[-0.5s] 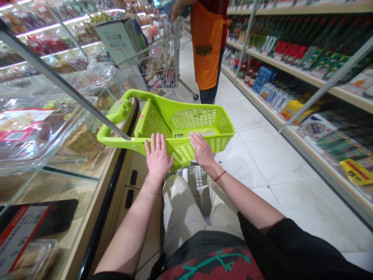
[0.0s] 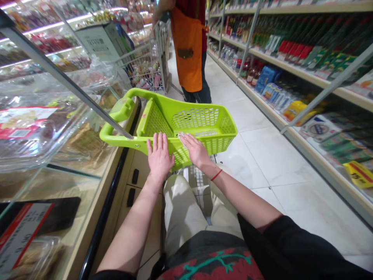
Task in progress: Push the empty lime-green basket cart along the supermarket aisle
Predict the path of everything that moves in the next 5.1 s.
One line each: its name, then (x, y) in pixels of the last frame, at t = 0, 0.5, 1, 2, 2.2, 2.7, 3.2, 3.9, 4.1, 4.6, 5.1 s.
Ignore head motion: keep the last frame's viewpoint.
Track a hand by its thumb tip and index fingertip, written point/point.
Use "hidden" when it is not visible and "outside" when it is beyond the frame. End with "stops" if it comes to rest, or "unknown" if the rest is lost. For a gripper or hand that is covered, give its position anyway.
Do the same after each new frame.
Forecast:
small white wipe: (182, 137) (189, 137) (181, 138) (176, 138) (183, 139) (156, 138) (181, 138) (156, 137) (170, 138) (150, 137) (158, 138)
left hand: (172, 154)/(164, 134) (173, 154)/(164, 134) (172, 154)/(164, 134) (161, 155)/(152, 135) (160, 155)/(153, 135) (159, 155)/(152, 136) (159, 155)/(150, 135) (150, 151)/(146, 133) stops
right hand: (191, 147)/(178, 137) (195, 148)/(185, 134) (192, 149)/(179, 137) (187, 149)/(173, 137) (193, 148)/(181, 136) (164, 148)/(152, 135) (190, 149)/(178, 136) (167, 147)/(152, 136) (181, 149)/(166, 136) (158, 146)/(146, 135) (167, 148)/(154, 136)

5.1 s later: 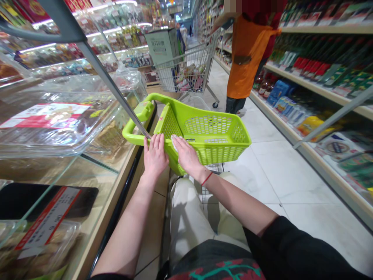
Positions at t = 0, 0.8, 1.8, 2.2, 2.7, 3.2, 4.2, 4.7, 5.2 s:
small white wipe: (174, 140) (172, 140) (171, 139) (193, 142) (170, 139) (196, 142) (188, 142) (193, 142) (183, 141)
right hand: (182, 151)/(171, 138) (181, 151)/(171, 138) (179, 150)/(169, 139) (201, 153)/(190, 140) (177, 149)/(168, 138) (203, 151)/(195, 139) (194, 149)/(187, 138) (199, 149)/(191, 139) (191, 151)/(182, 138)

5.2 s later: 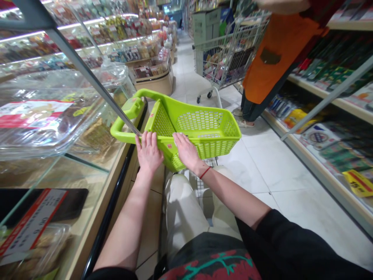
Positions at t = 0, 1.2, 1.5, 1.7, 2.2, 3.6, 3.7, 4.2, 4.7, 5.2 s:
small white wipe: (175, 137) (203, 138) (193, 138) (173, 137) (198, 139) (189, 137) (198, 137) (189, 138) (209, 137) (205, 138)
left hand: (159, 149)/(156, 132) (158, 149)/(155, 133) (159, 149)/(156, 132) (158, 149)/(155, 133) (159, 149)/(156, 132) (182, 155)/(184, 136) stops
right hand: (183, 146)/(173, 135) (209, 145)/(200, 135) (198, 146)/(190, 135) (181, 146)/(171, 134) (204, 147)/(195, 134) (198, 147)/(188, 135) (207, 147)/(197, 134) (195, 146)/(187, 135) (214, 147)/(208, 134) (211, 147)/(203, 135)

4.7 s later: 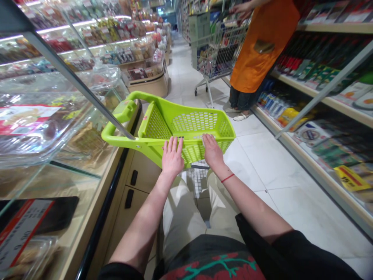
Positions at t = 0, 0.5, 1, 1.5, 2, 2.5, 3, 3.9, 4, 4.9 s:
small white wipe: (204, 138) (200, 139) (192, 140) (211, 138) (186, 140) (209, 139) (197, 140) (205, 140) (216, 139) (218, 139)
right hand: (210, 148)/(203, 135) (207, 148)/(198, 137) (197, 148)/(191, 136) (218, 148)/(209, 134) (192, 148)/(183, 136) (213, 146)/(206, 135) (204, 147)/(194, 137) (211, 147)/(202, 136) (220, 147)/(213, 135) (221, 146)/(217, 134)

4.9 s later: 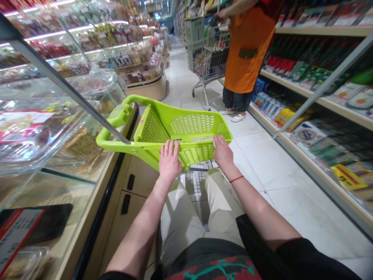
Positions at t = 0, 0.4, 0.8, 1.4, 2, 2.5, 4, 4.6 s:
small white wipe: (214, 141) (198, 142) (216, 141) (218, 141) (201, 142) (219, 141) (222, 142) (203, 142)
left hand: (177, 160)/(177, 142) (176, 161)/(177, 143) (179, 161)/(178, 142) (195, 161)/(197, 142) stops
right hand: (218, 149)/(214, 136) (205, 152)/(196, 139) (219, 149)/(214, 136) (223, 150)/(217, 137) (205, 151)/(197, 139) (221, 150)/(217, 136) (226, 152)/(221, 137) (206, 153)/(198, 140)

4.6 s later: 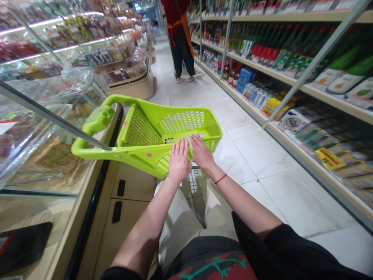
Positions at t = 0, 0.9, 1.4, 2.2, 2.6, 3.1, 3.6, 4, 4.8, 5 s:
small white wipe: (192, 140) (193, 141) (212, 138) (214, 137) (189, 141) (211, 138) (204, 139) (205, 139) (206, 140) (190, 141)
right hand: (196, 151)/(187, 138) (199, 150)/(189, 138) (213, 145)/(209, 132) (219, 144)/(213, 132) (193, 149)/(185, 139) (214, 146)/(210, 132) (210, 147)/(202, 135) (207, 148)/(202, 134) (209, 148)/(203, 134) (195, 151)/(187, 139)

